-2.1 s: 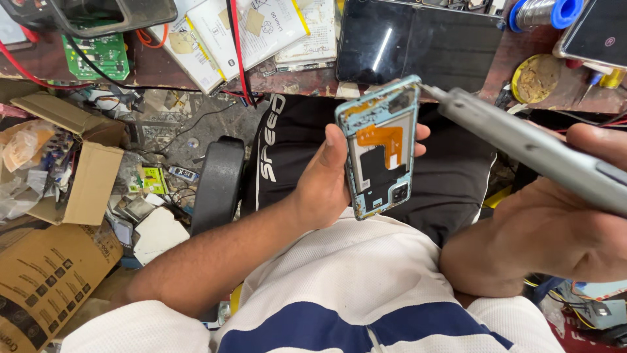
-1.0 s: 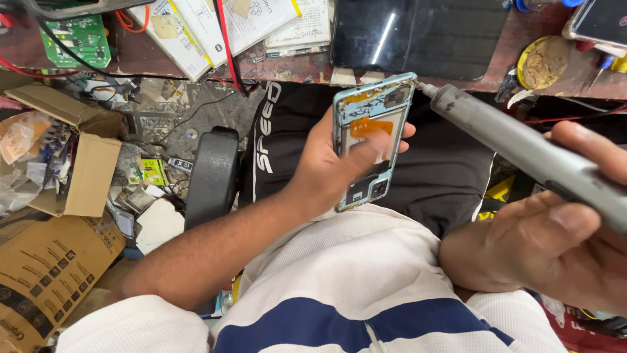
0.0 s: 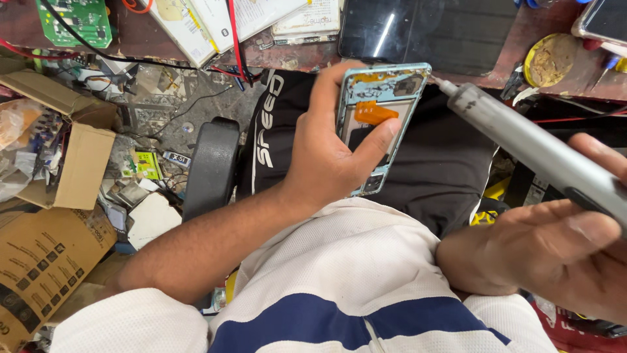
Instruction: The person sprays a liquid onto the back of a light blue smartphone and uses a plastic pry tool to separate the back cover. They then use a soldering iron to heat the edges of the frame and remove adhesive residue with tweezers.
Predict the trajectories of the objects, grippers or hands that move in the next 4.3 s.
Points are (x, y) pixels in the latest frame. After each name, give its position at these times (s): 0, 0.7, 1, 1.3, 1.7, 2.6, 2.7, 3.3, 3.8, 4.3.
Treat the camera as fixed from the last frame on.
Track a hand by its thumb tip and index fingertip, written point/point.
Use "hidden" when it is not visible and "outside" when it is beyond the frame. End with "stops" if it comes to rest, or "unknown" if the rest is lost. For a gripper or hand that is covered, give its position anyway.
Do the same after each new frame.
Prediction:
light blue smartphone without back cover: (379, 127) (378, 131) (379, 134) (379, 134) (373, 128) (338, 137) (328, 133) (294, 106) (292, 105) (337, 133)
silver electric screwdriver: (541, 152) (534, 182) (534, 168) (532, 166) (522, 182) (537, 194) (514, 189) (563, 224) (547, 218) outside
left hand: (394, 126)/(361, 70) (397, 135)/(393, 126) (397, 136)/(394, 125) (399, 139)/(395, 128) (399, 148)/(394, 134) (362, 136)/(358, 125) (346, 124)/(344, 110) (313, 97)/(315, 87) (305, 94)/(308, 87) (350, 136)/(353, 124)
right hand: (626, 226)/(611, 181) (626, 251)/(625, 194) (618, 235)/(619, 194) (616, 233)/(603, 194) (561, 216)/outside (470, 203)/outside (453, 187)/(603, 258) (484, 220)/outside (471, 212)/outside (561, 225)/outside

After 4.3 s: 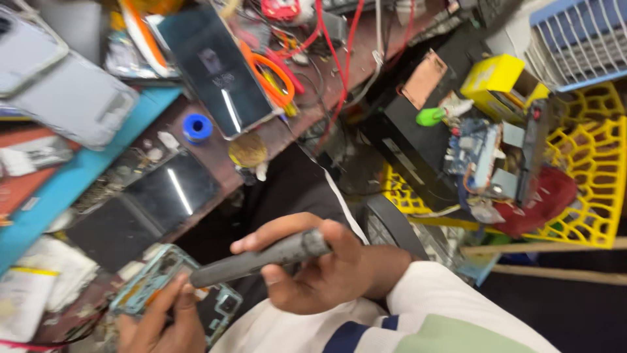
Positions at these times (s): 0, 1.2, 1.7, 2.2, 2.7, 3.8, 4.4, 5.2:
light blue smartphone without back cover: (176, 294) (179, 283) (178, 283) (173, 278) (176, 277) (173, 294) (180, 293) (178, 278)
silver electric screwdriver: (260, 260) (292, 242) (297, 246) (308, 242) (292, 260) (238, 317) (249, 317) (294, 254)
left hand: (191, 284)/(182, 278) (199, 272)/(182, 266) (201, 273)/(186, 267) (199, 270)/(182, 265) (204, 274)/(188, 267) (182, 296)/(179, 287) (193, 289)/(184, 284) (202, 275)/(187, 268)
right hand: (268, 268)/(344, 214) (315, 257)/(346, 218) (316, 264)/(334, 226) (326, 258)/(347, 213) (314, 285)/(341, 224) outside/(223, 320) (243, 338)/outside (328, 286)/(334, 231)

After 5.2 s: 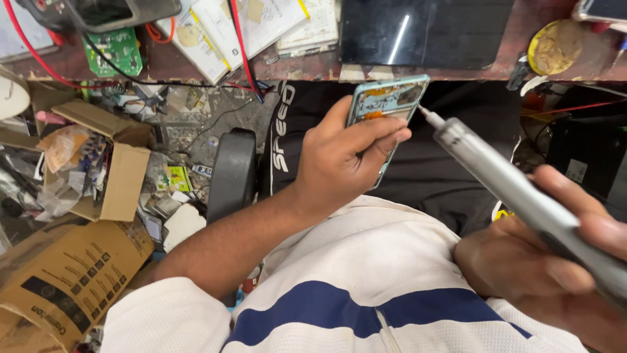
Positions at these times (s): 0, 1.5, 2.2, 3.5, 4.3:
light blue smartphone without back cover: (384, 120) (392, 115) (389, 116) (418, 132) (405, 125)
silver electric screwdriver: (529, 201) (550, 196) (547, 188) (453, 146) (442, 134)
left hand: (406, 136)/(401, 118) (413, 135)/(404, 120) (409, 141)/(402, 125) (416, 161)/(420, 147) (400, 146)/(400, 137)
right hand: (560, 265)/(620, 222) (589, 257)/outside (527, 148)/(574, 159) (426, 152)/(464, 130) (423, 142)/(422, 132)

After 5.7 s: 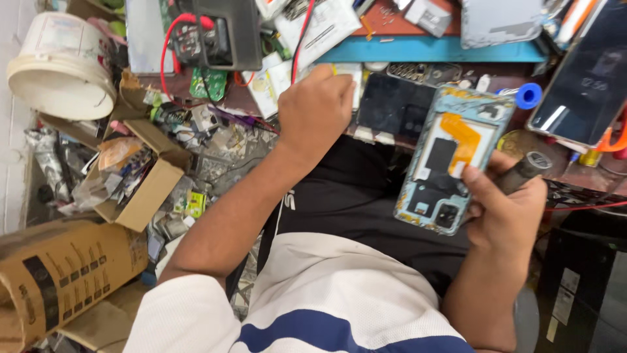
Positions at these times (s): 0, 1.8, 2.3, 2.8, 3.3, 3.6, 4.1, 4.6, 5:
light blue smartphone without back cover: (453, 159) (351, 158) (352, 157) (350, 153) (352, 148) stops
silver electric screwdriver: (519, 174) hidden (446, 222) (445, 219) (447, 216) (448, 217) (448, 218) (478, 228) (466, 219)
left hand: (354, 83)/(349, 85) (343, 145)/(349, 129) (346, 149)/(349, 134) (346, 150)/(346, 133) (354, 158)/(345, 134) (357, 159)/(347, 134) (356, 159)/(348, 133) (359, 161)/(354, 142) (363, 171)/(360, 158)

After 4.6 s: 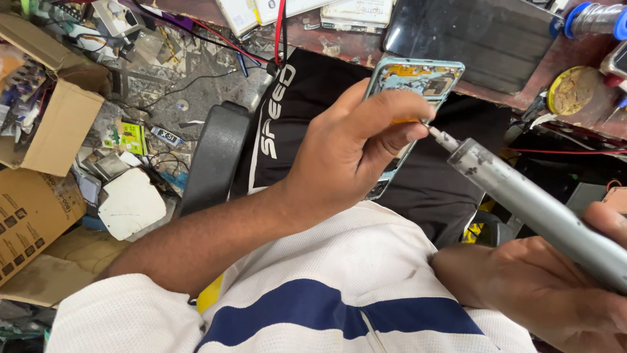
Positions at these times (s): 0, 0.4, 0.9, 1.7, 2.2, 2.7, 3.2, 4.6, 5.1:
light blue smartphone without back cover: (409, 118) (407, 110) (413, 111) (411, 111) (410, 113) (412, 112) (409, 115) (415, 112) (420, 110)
silver electric screwdriver: (544, 211) (542, 206) (522, 211) (508, 218) (508, 215) (517, 220) (538, 212) (521, 201) (531, 204)
left hand: (424, 133)/(419, 103) (425, 146)/(421, 128) (429, 151)/(429, 133) (423, 154)/(419, 137) (423, 156)/(418, 139) (425, 154)/(421, 139) (424, 152)/(421, 136) (420, 156)/(418, 138) (424, 153)/(423, 135)
right hand: (624, 318)/(612, 249) (621, 321)/(622, 251) (572, 321)/(605, 241) (543, 284)/(585, 254) (547, 301)/(606, 256) (563, 309)/(591, 255) (604, 325)/(598, 256) (563, 312)/(616, 247) (571, 310)/(590, 221)

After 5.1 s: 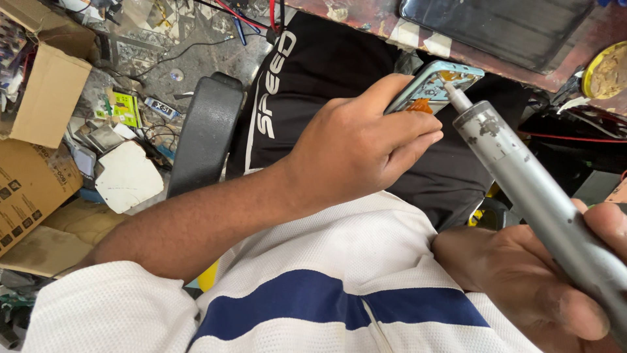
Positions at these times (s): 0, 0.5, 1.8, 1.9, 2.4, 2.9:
light blue smartphone without back cover: (431, 95) (431, 95) (443, 100) (455, 100) (450, 92) (431, 79)
silver electric screwdriver: (544, 204) (543, 199) (539, 250) (539, 253) (520, 249) (495, 243)
left hand: (432, 142)/(433, 123) (432, 143)/(432, 124) (447, 104)/(442, 109) (440, 104)/(441, 114) (431, 108)/(439, 119) (421, 100)/(432, 108)

